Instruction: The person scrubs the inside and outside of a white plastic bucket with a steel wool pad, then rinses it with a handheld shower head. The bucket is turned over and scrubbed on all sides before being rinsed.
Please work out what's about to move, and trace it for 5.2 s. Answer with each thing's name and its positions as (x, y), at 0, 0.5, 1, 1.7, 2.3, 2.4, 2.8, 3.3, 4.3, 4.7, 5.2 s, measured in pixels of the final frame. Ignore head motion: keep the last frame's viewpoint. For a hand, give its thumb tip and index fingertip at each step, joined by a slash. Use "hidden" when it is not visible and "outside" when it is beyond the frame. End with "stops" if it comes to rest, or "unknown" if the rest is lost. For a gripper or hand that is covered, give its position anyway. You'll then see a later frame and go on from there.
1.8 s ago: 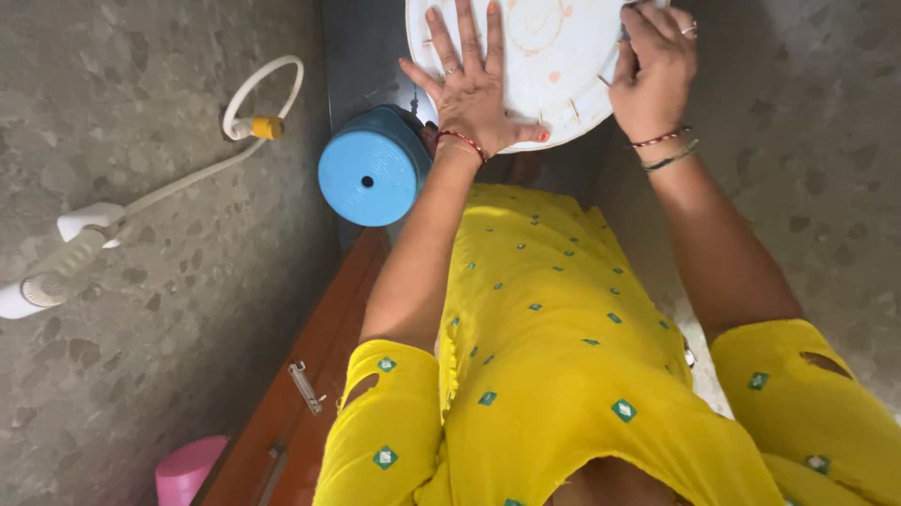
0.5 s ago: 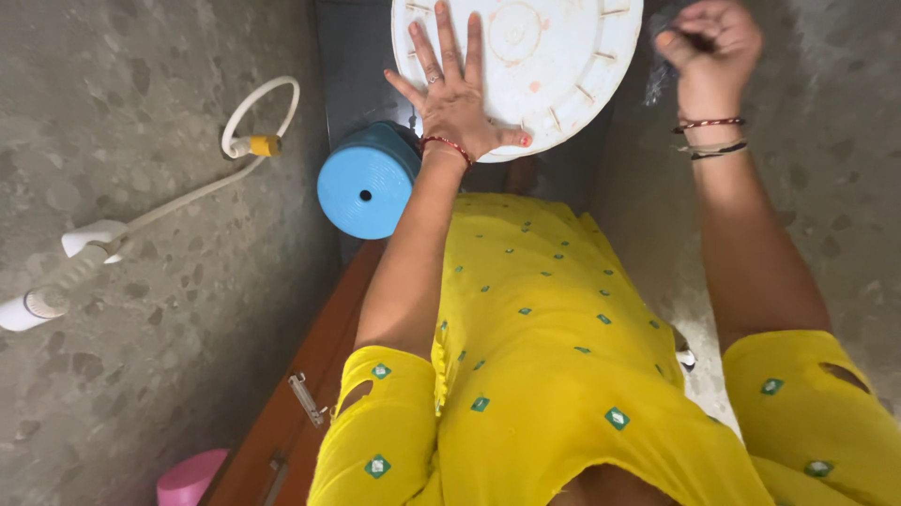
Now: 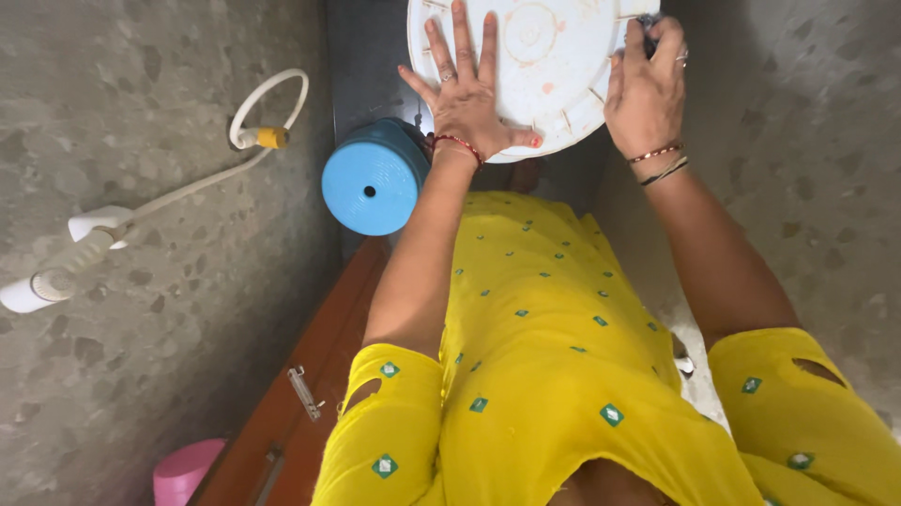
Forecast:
steel wool pad: (645, 31) (638, 51) (677, 46) (644, 41) outside outside (647, 23) outside (630, 6) stops
right hand: (621, 64)/(634, 29) (619, 71)/(651, 32) (656, 31)/(659, 20) (652, 46)/(648, 25) (632, 5)/outside (629, 5)/outside (646, 28)/(641, 3) (635, 22)/outside unknown

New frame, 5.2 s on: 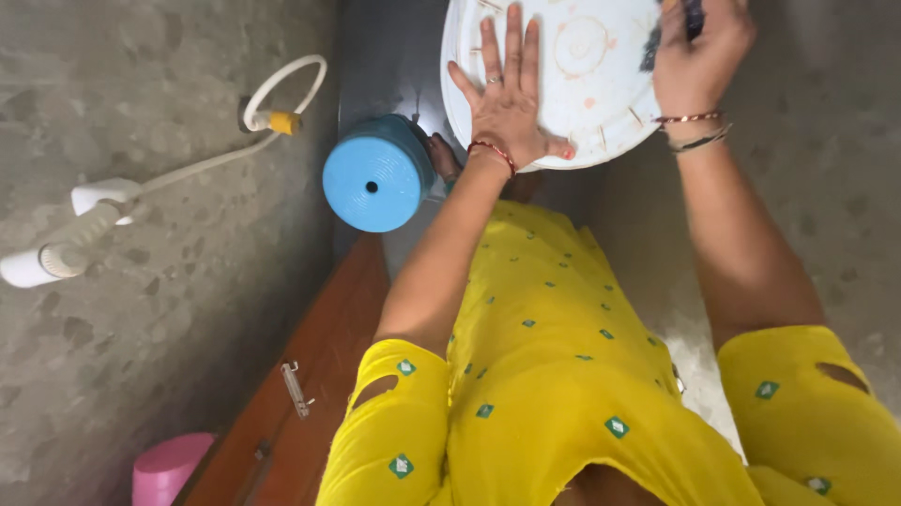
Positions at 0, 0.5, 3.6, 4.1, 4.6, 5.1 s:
white plastic bucket: (579, 53) (594, 51) (608, 48) stops
steel wool pad: (673, 28) (604, 60) hidden (556, 72) (557, 86) (598, 88)
left hand: (569, 154)/(523, 20) (568, 136)/(494, 26) (579, 136)/(500, 38) (571, 135)/(503, 38) (565, 131)/(503, 37) (575, 135)/(504, 33)
right hand: (668, 11)/(677, 6) (619, 96)/(605, 62) unknown

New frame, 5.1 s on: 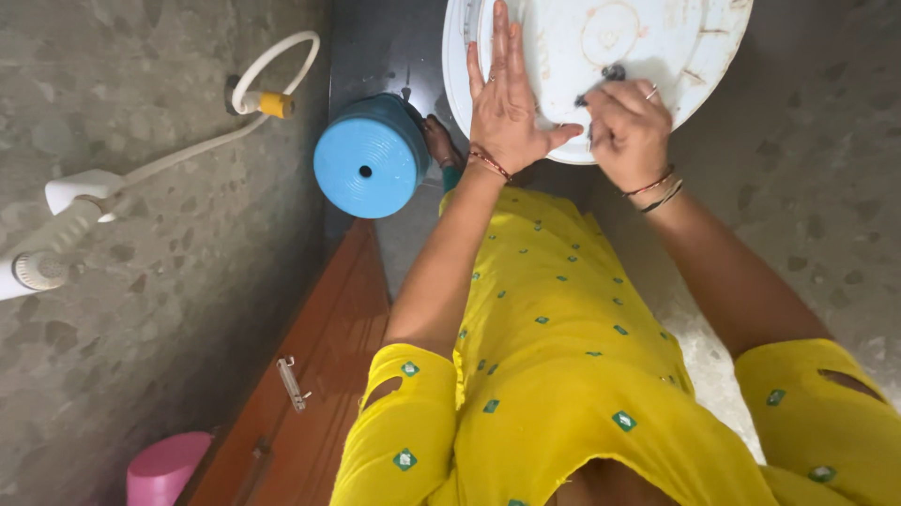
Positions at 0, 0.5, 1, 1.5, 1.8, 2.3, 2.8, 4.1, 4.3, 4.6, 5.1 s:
steel wool pad: (604, 84) (640, 53) (618, 49) (592, 48) (611, 39) (638, 53) (662, 65) (642, 68) (642, 66) (646, 68) (671, 77)
white handheld shower head: (39, 259) (39, 259) (39, 259) (39, 259) (39, 259) (39, 259) (39, 259) (461, 157) (518, 149) stops
left hand: (580, 133)/(510, 29) (579, 132)/(511, 30) (584, 133)/(514, 28) (580, 132)/(515, 24) (581, 132)/(516, 24) (581, 132)/(520, 23) (464, 122)/(394, 83) (467, 144)/(460, 66) (511, 140)/(515, 74) (511, 142)/(511, 85) (507, 145)/(504, 91)
right hand: (621, 99)/(606, 85) (645, 65)/(637, 41) (625, 49)/(615, 28) (610, 4)/(611, 13) (615, 77)/(595, 63) (646, 13)/(627, 12) (660, 46)/(667, 29) (626, 99)/(633, 55) (618, 108)/(630, 59) (621, 111)/(633, 58) (639, 99)/(651, 51)

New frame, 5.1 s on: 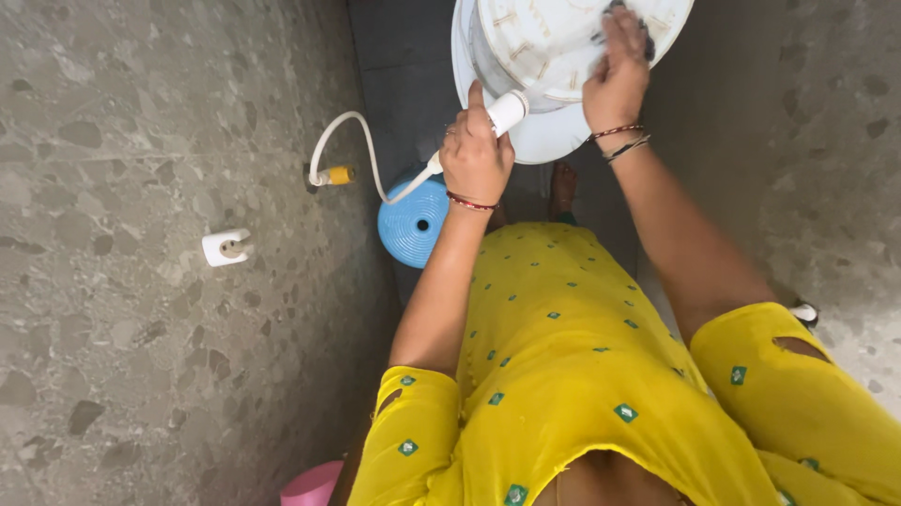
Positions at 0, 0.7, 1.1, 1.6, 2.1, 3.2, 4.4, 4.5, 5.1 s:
steel wool pad: (624, 28) (636, 26) (636, 26) (636, 26) outside (614, 38) (513, 123) (537, 131) (532, 175)
white handheld shower head: (496, 121) (566, 135) (603, 149) (611, 159) (597, 179) (593, 187) (622, 176) (616, 172) (586, 170)
left hand: (496, 130)/(473, 81) (551, 143)/(534, 99) (588, 158)/(546, 94) (550, 116)/(567, 67) (610, 60)/(645, 14) (593, 59)/(601, 18) (529, 123)/(517, 116) (555, 138)/(548, 134) (563, 191)/(552, 170)
right hand: (612, 61)/(605, 17) (578, 153)/(567, 123) (586, 166)/(570, 133) (585, 180)/(587, 158) (566, 206)/(570, 183) (566, 210)/(570, 192) (592, 196)/(600, 176) (589, 193)/(597, 171) (569, 190)/(569, 173)

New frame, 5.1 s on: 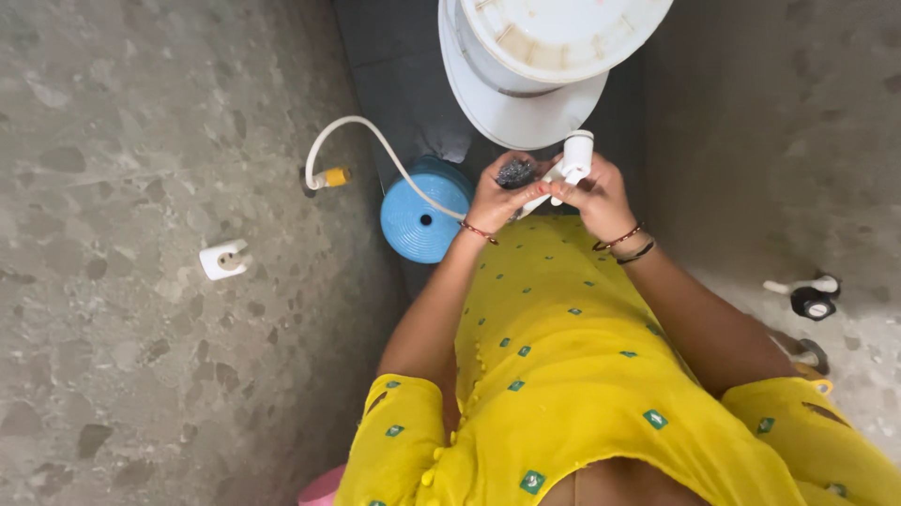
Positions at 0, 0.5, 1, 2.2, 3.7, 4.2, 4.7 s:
white plastic bucket: (556, 25) (556, 25) (531, 16) outside outside outside outside
steel wool pad: (514, 173) (522, 172) (513, 158) (424, 131) outside outside (574, 20)
white handheld shower head: (569, 164) (566, 156) (562, 137) (476, 99) outside outside (626, 18)
left hand: (550, 186)/(538, 165) (567, 192)/(554, 158) (565, 171)/(553, 149) (482, 135)/(472, 116) (555, 20)/(546, 10) (591, 33)/(581, 15) (623, 60)/(608, 45)
right hand: (554, 186)/(555, 167) (561, 169)/(555, 160) (575, 56)/outside (463, 67)/outside outside outside outside

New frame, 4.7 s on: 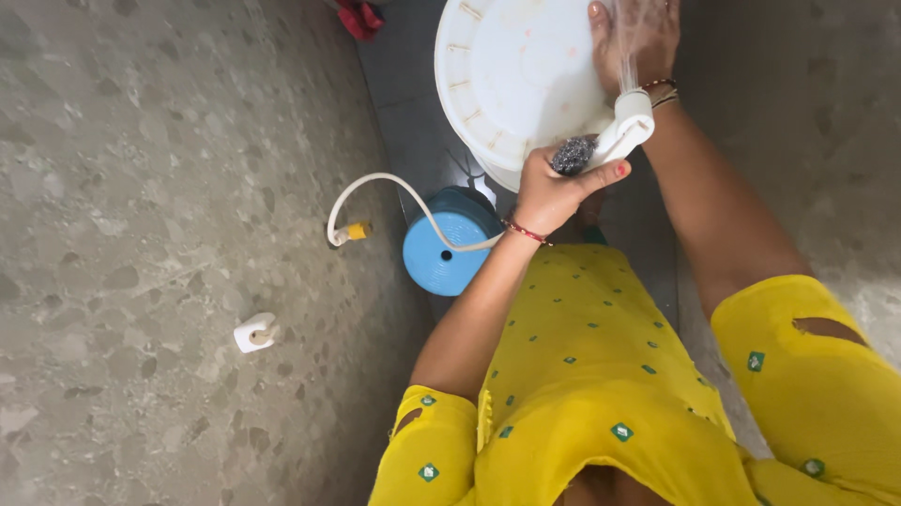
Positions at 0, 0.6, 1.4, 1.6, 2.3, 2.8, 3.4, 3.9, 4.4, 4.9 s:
white plastic bucket: (546, 67) (539, 66) (597, 69) (606, 75) (573, 66) (558, 58) (584, 62) (581, 73) (584, 86) (584, 95)
steel wool pad: (572, 155) (571, 176) (558, 179) (574, 175) (589, 152) (584, 151) (580, 170) (573, 180) (570, 179) (540, 145)
white handheld shower head: (625, 129) (620, 157) (608, 160) (627, 155) (641, 136) (626, 144) (619, 155) (609, 165) (607, 163) (578, 126)
left hand: (623, 169)/(610, 149) (620, 191)/(606, 172) (610, 193)/(598, 170) (627, 192)/(616, 169) (640, 171)/(630, 154) (624, 169)/(612, 159) (619, 185)/(598, 172) (610, 195)/(592, 180) (609, 191)/(590, 177) (582, 152)/(565, 144)
right hand: (608, 11)/outside (652, 26)/(649, 18) (709, 31)/(689, 40) (748, 50)/(708, 49) (649, 151)/(651, 133) (599, 178)/(602, 164) (600, 120)/(651, 79) (581, 129)/(612, 89) (582, 119)/(639, 68) (583, 156)/(617, 94)

